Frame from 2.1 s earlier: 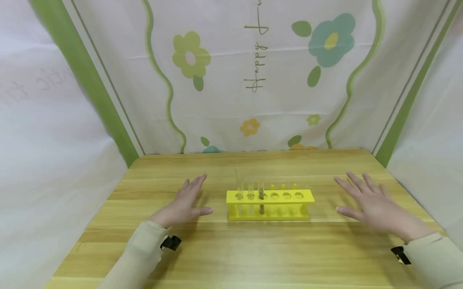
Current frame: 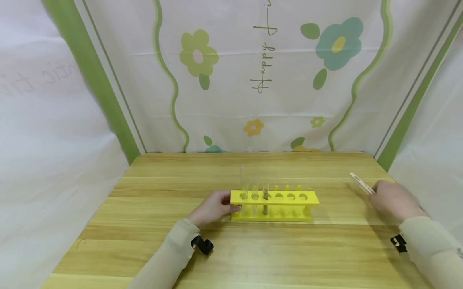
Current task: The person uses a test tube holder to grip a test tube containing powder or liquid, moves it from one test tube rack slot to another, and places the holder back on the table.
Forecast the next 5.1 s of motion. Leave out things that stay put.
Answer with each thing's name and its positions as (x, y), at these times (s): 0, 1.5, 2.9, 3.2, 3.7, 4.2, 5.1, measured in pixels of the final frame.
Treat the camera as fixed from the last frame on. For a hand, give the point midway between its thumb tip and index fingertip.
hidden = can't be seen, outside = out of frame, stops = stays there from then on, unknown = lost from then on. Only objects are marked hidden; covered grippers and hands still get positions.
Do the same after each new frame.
wooden test tube holder: hidden (309, 175) (284, 180) (283, 180) (284, 180) (285, 184) (283, 195)

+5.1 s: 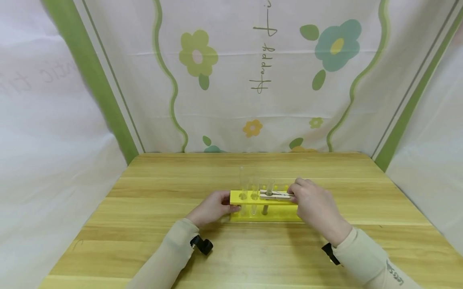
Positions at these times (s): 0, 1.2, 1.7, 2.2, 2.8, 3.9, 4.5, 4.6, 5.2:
wooden test tube holder: (283, 195) (281, 192) (284, 184) (288, 174) (297, 168) (299, 175) (297, 178) (297, 178) (295, 182)
test tube with dark powder: (268, 197) (267, 191) (269, 184) (272, 175) (280, 167) (284, 173) (282, 177) (281, 177) (281, 181)
right hand: (293, 200) (291, 196) (294, 188) (298, 178) (307, 172) (311, 179) (308, 183) (308, 183) (306, 187)

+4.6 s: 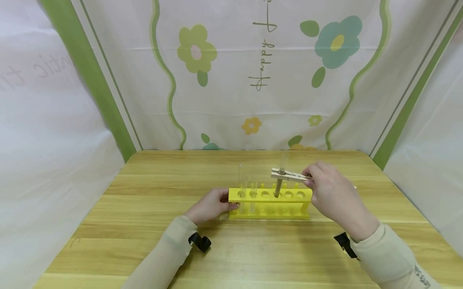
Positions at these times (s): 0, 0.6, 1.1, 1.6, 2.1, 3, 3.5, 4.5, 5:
wooden test tube holder: (296, 177) (294, 181) (293, 185) (292, 189) (291, 190) (291, 193) (292, 191) (296, 176) (304, 166)
test tube with dark powder: (281, 175) (280, 179) (278, 184) (277, 189) (277, 190) stops
right hand: (307, 182) (305, 186) (303, 189) (302, 192) (301, 194) (301, 198) (302, 195) (309, 179) (317, 171)

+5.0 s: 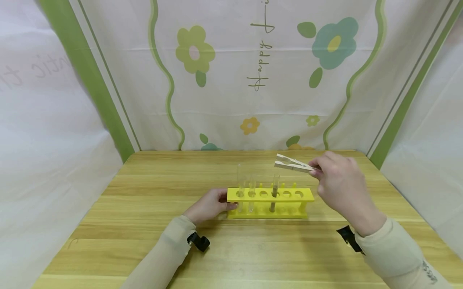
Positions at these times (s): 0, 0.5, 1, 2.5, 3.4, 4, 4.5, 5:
wooden test tube holder: (301, 166) (314, 157) (318, 159) (334, 179) (327, 192) stops
right hand: (314, 170) (326, 162) (329, 165) (341, 188) (331, 200) stops

